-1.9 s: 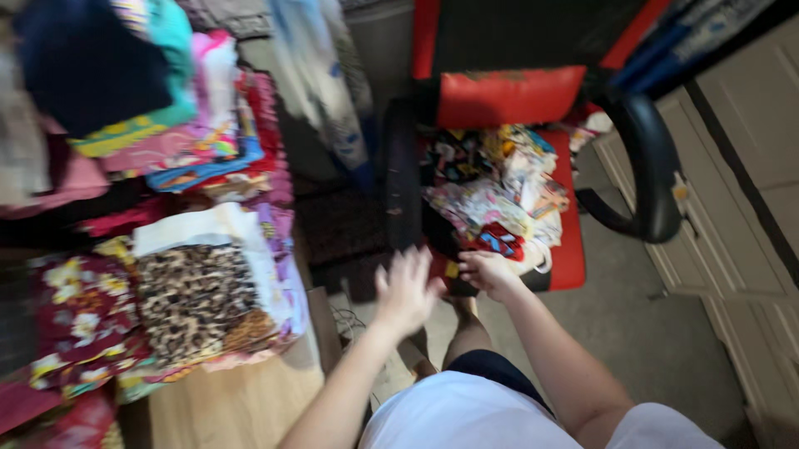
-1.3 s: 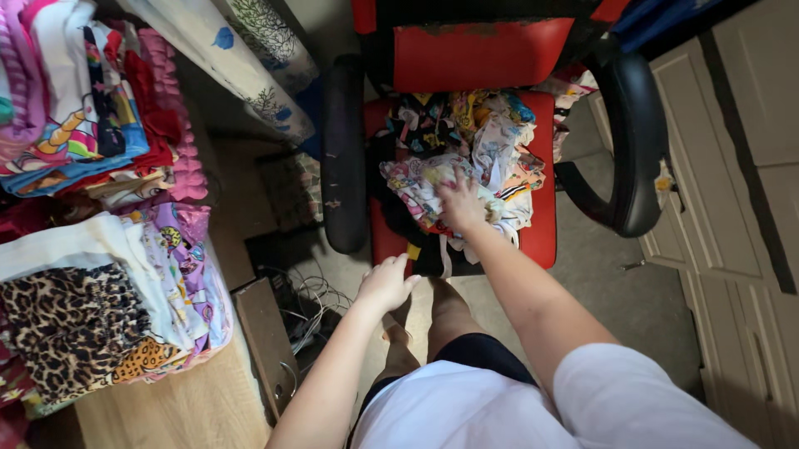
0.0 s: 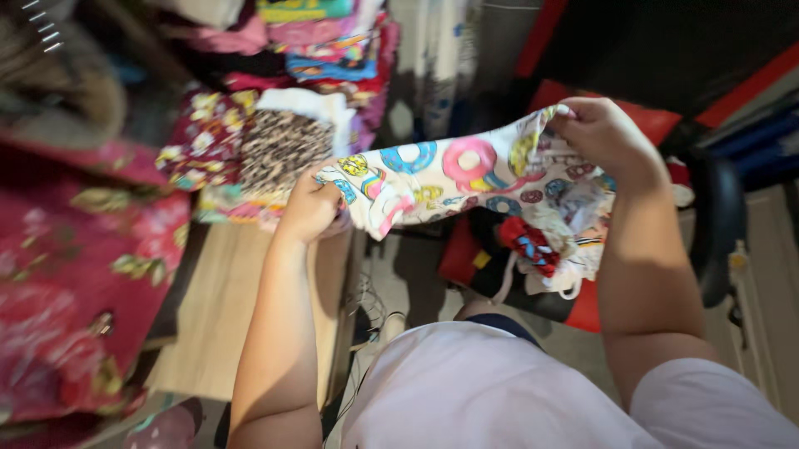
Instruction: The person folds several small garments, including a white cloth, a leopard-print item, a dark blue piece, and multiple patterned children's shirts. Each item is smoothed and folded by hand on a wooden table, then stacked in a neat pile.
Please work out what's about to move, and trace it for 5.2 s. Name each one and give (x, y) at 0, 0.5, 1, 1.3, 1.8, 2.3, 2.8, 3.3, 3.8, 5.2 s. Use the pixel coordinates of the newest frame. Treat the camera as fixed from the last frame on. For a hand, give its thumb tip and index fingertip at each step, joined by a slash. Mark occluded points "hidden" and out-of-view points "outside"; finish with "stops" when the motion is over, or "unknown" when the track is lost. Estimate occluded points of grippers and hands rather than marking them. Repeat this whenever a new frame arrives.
white donut-print garment: (452, 172) (309, 236) (234, 292) (212, 278) (251, 272) (232, 286) (207, 280) (277, 305) (280, 285) (228, 297)
folded clothes bundle with leopard-print top: (290, 147) (290, 147) (290, 147) (290, 147) (290, 147) (290, 147) (290, 147) (290, 147) (290, 147) (274, 155)
left hand: (346, 182)/(359, 167) (211, 279)/(240, 263) (87, 284)/(108, 262) (90, 293)/(110, 279) (138, 265)/(135, 245) (202, 270)/(202, 231) (123, 279)/(140, 238) (244, 370)/(260, 348) (272, 311)/(279, 310) (228, 317)/(213, 284)
right hand: (552, 126)/(548, 132) (440, 148)/(425, 129) (365, 232)/(326, 224) (346, 210)/(306, 206) (331, 229)/(339, 225) (273, 249)/(256, 202) (236, 273)/(227, 241) (332, 347)/(304, 340) (316, 272)/(328, 254) (290, 156)/(306, 168)

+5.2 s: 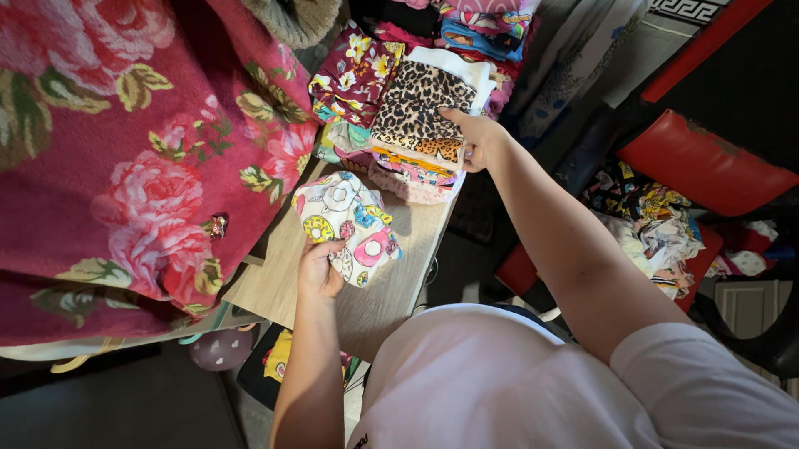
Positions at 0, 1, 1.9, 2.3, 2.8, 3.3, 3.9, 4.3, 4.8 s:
white donut-print garment: (348, 224) (346, 223) (347, 219) (349, 212) (346, 207) (370, 191) (441, 147) hidden hidden
folded clothes bundle with leopard-print top: (424, 107) (419, 105) (417, 104) (416, 102) (414, 102) (498, 39) (556, 25) (447, 116) (430, 110)
left hand: (341, 243)/(334, 210) (336, 243)/(330, 208) (337, 237)/(331, 203) (339, 229)/(336, 194) (335, 226)/(335, 189) (355, 205)/(364, 162) (424, 140)/(417, 115) (404, 150)/(406, 132) (493, 126)/(488, 84)
right hand: (440, 112)/(445, 129) (439, 100)/(440, 112) (433, 95)/(430, 104) (433, 90)/(423, 102) (430, 93)/(418, 105) (541, 44)/(512, 47) (606, 39)/(572, 39) (477, 113)/(463, 112) (476, 131)/(477, 127)

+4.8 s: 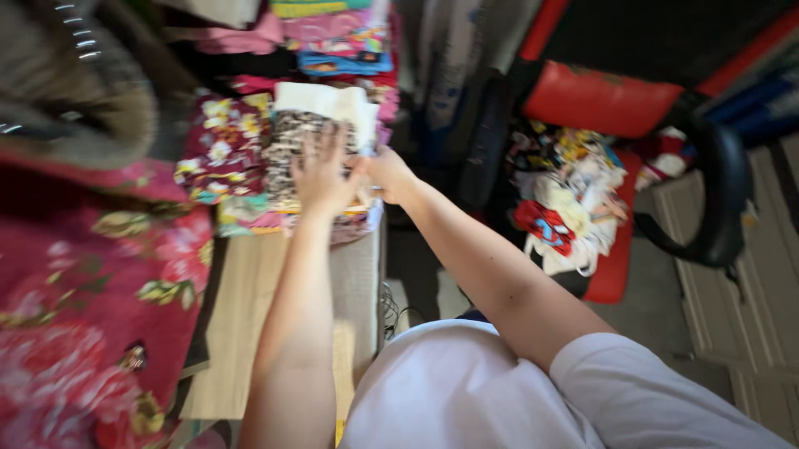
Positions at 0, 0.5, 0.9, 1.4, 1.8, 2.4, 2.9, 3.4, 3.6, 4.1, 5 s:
white pony-print tank top: (584, 185) (584, 185) (584, 185) (593, 166) (630, 149) (593, 144) (557, 153) (435, 202) (400, 240) (316, 329) (283, 304)
left hand: (364, 156)/(341, 118) (422, 171)/(389, 115) (557, 231)/(554, 200) (560, 228)/(557, 217) (603, 176)/(582, 157) (585, 130)/(577, 130) (484, 145)/(480, 145) (369, 227)/(365, 227) (330, 269)/(324, 271) (297, 315)/(290, 305) (268, 305)/(277, 295)
right hand: (355, 162)/(357, 154) (521, 240)/(517, 242) (566, 208)/(562, 208) (593, 175)/(588, 178) (659, 165)/(642, 153) (612, 161)/(610, 151) (630, 125)/(605, 126) (484, 139)/(482, 142) (428, 185)/(428, 185) (264, 309)/(281, 300) (297, 298)/(292, 291)

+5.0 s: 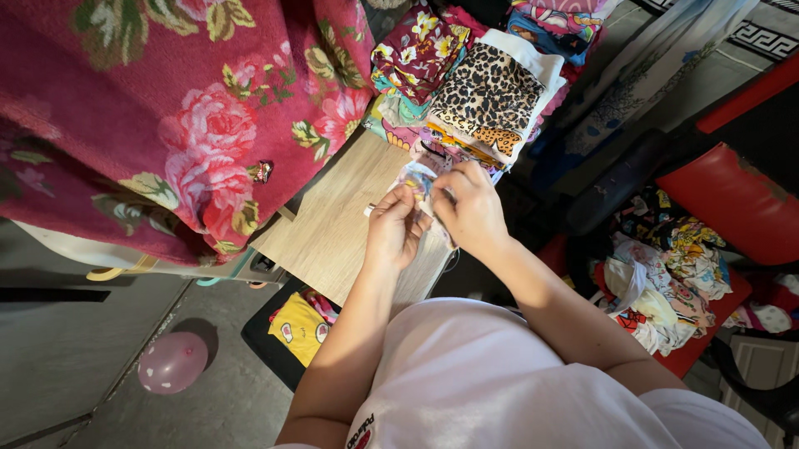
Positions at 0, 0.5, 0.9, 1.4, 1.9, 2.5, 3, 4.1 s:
white pony-print tank top: (421, 193) (445, 227) (408, 190) (452, 227) (420, 228) (431, 217) (424, 221) (443, 186)
left hand: (405, 187)/(416, 184) (395, 207)/(396, 200) (507, 232)/(509, 229) (400, 237)/(414, 240) (356, 179)/(376, 164) (351, 183)/(372, 171) (321, 182)/(336, 157) (420, 194)/(411, 164)
right hand: (439, 195)/(442, 186) (512, 151)/(498, 151) (427, 188)/(434, 169) (403, 145)/(407, 118) (450, 140)/(447, 129) (471, 168)/(439, 171) (480, 156)/(447, 144) (495, 147)/(450, 120)

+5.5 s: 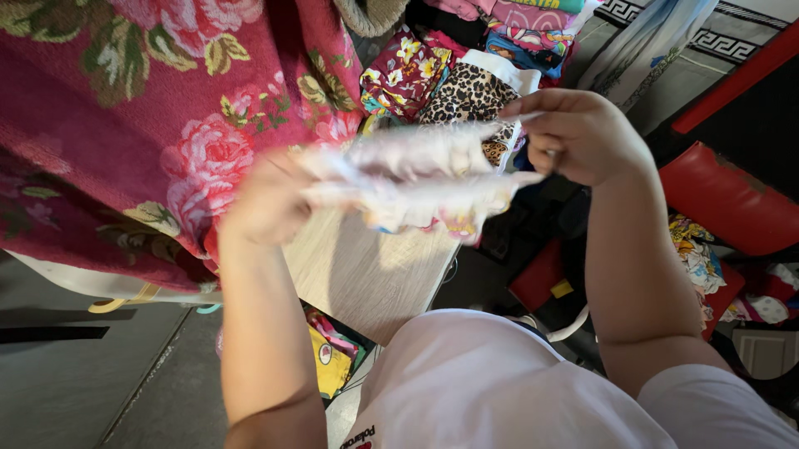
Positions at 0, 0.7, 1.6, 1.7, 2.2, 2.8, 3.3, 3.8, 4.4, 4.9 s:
white pony-print tank top: (418, 181) (478, 179) (452, 155) (436, 167) (427, 218) (388, 246) (400, 222) (393, 180) (382, 188) (363, 211)
left hand: (335, 189)/(351, 179) (484, 177)/(484, 138) (374, 157)/(361, 157) (371, 167)/(353, 177) (408, 159)/(419, 178) (376, 266)/(347, 246) (329, 226)/(315, 226) (296, 167)/(284, 141) (299, 218)/(287, 213) (301, 210)/(297, 208)
right hand: (527, 123)/(504, 111) (461, 129)/(431, 111) (566, 57)/(550, 50) (563, 58)/(545, 48) (480, 139)/(475, 141) (427, 248)/(442, 244) (469, 173)/(466, 173) (492, 123)/(484, 104) (492, 142)/(486, 133) (429, 115)/(426, 112)

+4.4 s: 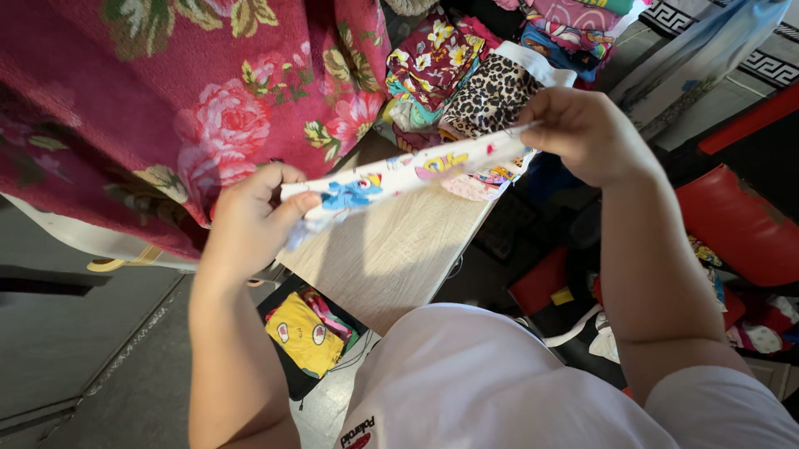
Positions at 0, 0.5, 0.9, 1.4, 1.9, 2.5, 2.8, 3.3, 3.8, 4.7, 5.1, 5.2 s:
white pony-print tank top: (406, 172) (380, 194) (361, 217) (387, 231) (391, 226) (430, 142) (430, 156) (444, 166) (412, 254) (379, 212) (399, 218) (399, 218)
folded maroon floral garment: (433, 60) (433, 60) (433, 60) (433, 60) (433, 60) (433, 60) (433, 60) (433, 60) (433, 60) (428, 43) (452, 13) hidden
left hand: (317, 194)/(305, 187) (318, 187)/(313, 184) (362, 275)/(372, 258) (328, 236)/(300, 222) (327, 219)/(313, 204) (323, 153)/(310, 129) (335, 169)/(314, 161) (400, 148)/(387, 137) (417, 240)/(420, 191) (417, 216)/(400, 189) (398, 151)/(394, 141) (406, 129)/(402, 120)
right hand: (524, 136)/(519, 125) (459, 102)/(456, 99) (465, 170)/(460, 164) (438, 268)/(453, 284) (468, 236)/(464, 232) (543, 127)/(541, 102) (573, 116)/(573, 102) (487, 165)/(488, 156) (443, 264)/(421, 194) (399, 103)/(408, 42) (450, 48)/(455, 32) (458, 44)/(457, 25)

